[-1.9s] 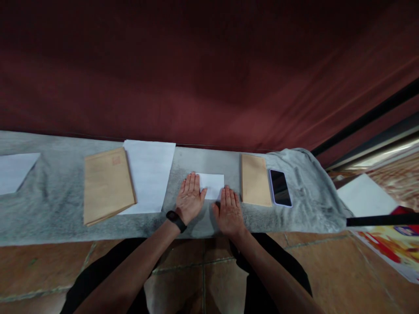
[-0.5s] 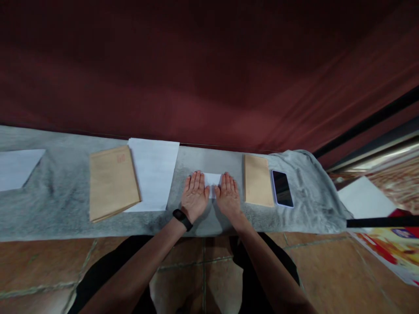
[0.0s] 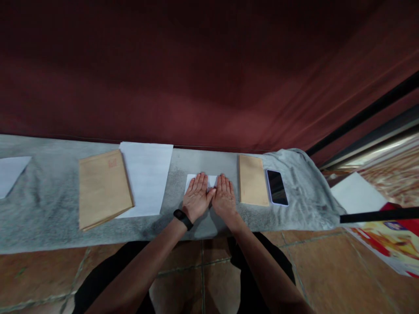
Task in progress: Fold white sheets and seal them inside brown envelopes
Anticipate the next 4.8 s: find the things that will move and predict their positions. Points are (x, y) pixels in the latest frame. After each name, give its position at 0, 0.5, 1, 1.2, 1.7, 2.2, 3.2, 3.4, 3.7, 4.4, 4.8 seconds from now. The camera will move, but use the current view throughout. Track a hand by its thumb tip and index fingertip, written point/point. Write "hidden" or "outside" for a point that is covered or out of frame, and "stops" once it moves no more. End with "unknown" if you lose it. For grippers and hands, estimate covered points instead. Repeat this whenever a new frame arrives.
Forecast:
left hand: (212, 190)/(206, 178) (202, 189)/(194, 176) (218, 209)/(223, 198) (221, 208)/(225, 195) (218, 193)/(223, 183) (213, 189)/(217, 178) (200, 190)/(192, 176) (198, 191)/(190, 177) (194, 191)/(187, 177) (213, 214)/(211, 194) (201, 211)/(206, 194)
right hand: (216, 190)/(220, 178) (217, 189)/(223, 178) (225, 189)/(219, 181) (228, 189)/(221, 182) (226, 194)/(223, 185) (217, 198)/(213, 188) (215, 191)/(221, 178) (217, 190)/(222, 179) (220, 191)/(224, 179) (223, 190)/(226, 179) (199, 207)/(201, 190)

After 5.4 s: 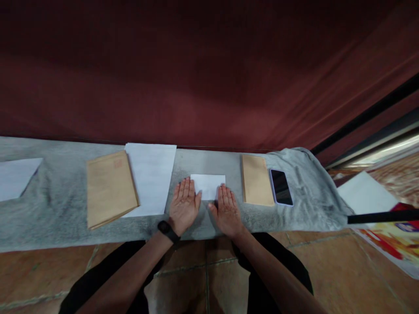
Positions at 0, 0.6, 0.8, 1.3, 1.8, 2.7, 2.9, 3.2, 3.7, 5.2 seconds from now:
left hand: (201, 196)/(197, 180) (224, 190)/(225, 181) (221, 189)/(222, 178) (208, 190)/(201, 177) (218, 202)/(212, 184) (195, 185)/(191, 179) (193, 190)/(189, 180) (187, 193)/(185, 183) (188, 196)/(188, 188) (197, 200)/(192, 184)
right hand: (211, 205)/(220, 189) (216, 206)/(220, 191) (217, 205)/(220, 191) (225, 196)/(224, 185) (226, 185)/(223, 184) (223, 187)/(220, 184) (225, 187)/(223, 179) (224, 187)/(223, 177) (224, 187)/(223, 177) (210, 199)/(217, 184)

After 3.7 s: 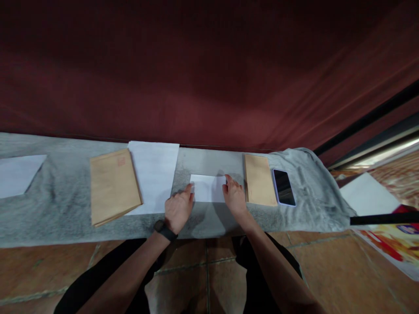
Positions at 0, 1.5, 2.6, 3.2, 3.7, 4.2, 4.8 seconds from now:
left hand: (190, 195)/(190, 186) (200, 199)/(194, 183) (203, 190)/(202, 176) (201, 190)/(193, 176) (203, 195)/(201, 178) (204, 202)/(206, 186) (207, 210)/(203, 193)
right hand: (226, 186)/(225, 177) (212, 198)/(220, 183) (207, 190)/(210, 178) (214, 190)/(222, 177) (216, 192)/(222, 178) (206, 200)/(209, 186) (213, 196)/(217, 183)

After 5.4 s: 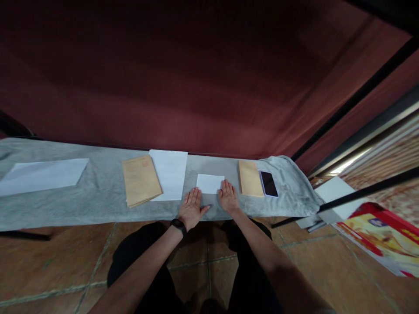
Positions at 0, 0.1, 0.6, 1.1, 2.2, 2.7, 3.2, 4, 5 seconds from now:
left hand: (208, 205)/(200, 192) (209, 205)/(200, 192) (211, 205)/(207, 192) (209, 203)/(206, 192) (208, 187)/(205, 177) (209, 187)/(201, 176) (204, 187)/(202, 176) (203, 185)/(202, 176) (211, 191)/(209, 180)
right hand: (221, 191)/(223, 182) (221, 191)/(223, 182) (213, 196)/(212, 188) (215, 201)/(217, 190) (212, 188)/(217, 179) (217, 186)/(222, 178) (207, 187)/(205, 181) (207, 187)/(206, 179) (214, 185)/(219, 176)

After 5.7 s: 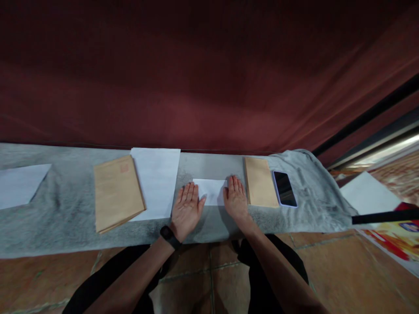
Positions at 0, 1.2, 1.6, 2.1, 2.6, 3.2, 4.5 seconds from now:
left hand: (204, 200)/(198, 185) (210, 198)/(201, 182) (210, 204)/(204, 186) (197, 202)/(205, 196) (199, 185)/(196, 181) (196, 195)/(199, 182) (218, 210)/(213, 192)
right hand: (225, 190)/(229, 178) (218, 196)/(226, 182) (222, 197)/(229, 182) (217, 204)/(218, 188) (227, 184)/(225, 187) (228, 188)/(229, 178) (226, 190)/(226, 183)

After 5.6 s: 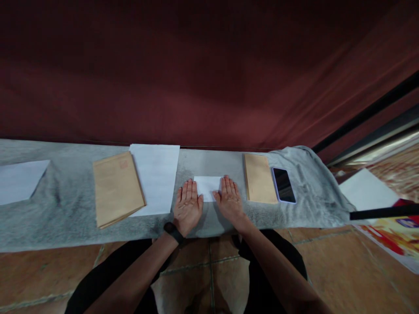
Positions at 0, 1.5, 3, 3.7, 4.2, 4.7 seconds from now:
left hand: (200, 197)/(195, 182) (205, 191)/(198, 177) (207, 194)/(199, 179) (205, 202)/(202, 185) (206, 211)/(201, 193) (205, 209)/(203, 191)
right hand: (215, 193)/(223, 179) (217, 191)/(224, 177) (216, 192)/(222, 179) (201, 190)/(200, 181) (194, 190)/(194, 180) (205, 189)/(208, 177)

